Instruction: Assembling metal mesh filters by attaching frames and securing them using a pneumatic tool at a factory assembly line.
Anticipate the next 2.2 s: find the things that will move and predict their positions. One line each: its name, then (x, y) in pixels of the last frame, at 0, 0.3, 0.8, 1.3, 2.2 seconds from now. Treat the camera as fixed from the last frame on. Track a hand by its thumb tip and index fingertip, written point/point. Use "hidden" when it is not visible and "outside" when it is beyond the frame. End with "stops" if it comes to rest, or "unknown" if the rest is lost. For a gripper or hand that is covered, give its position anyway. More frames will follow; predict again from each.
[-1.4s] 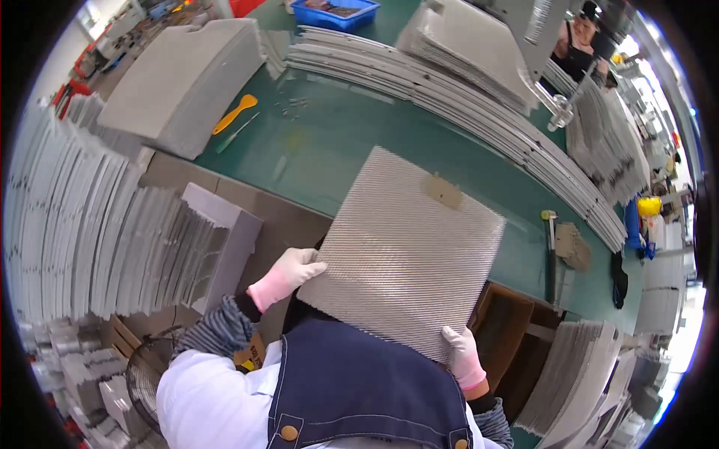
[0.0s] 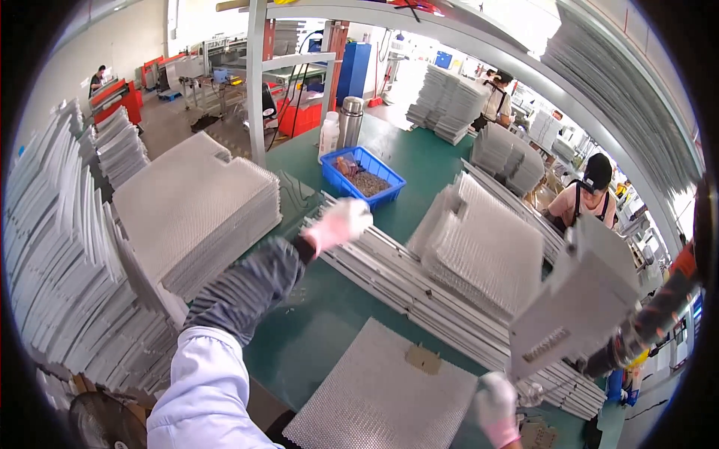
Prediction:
left hand: (372, 217)/(365, 217) (351, 128)/(344, 119) (360, 109)/(354, 95) (362, 108)/(356, 93) (358, 119)/(355, 98)
right hand: (483, 393)/(483, 384) (422, 413)/(432, 388) (419, 422)/(432, 395) stops

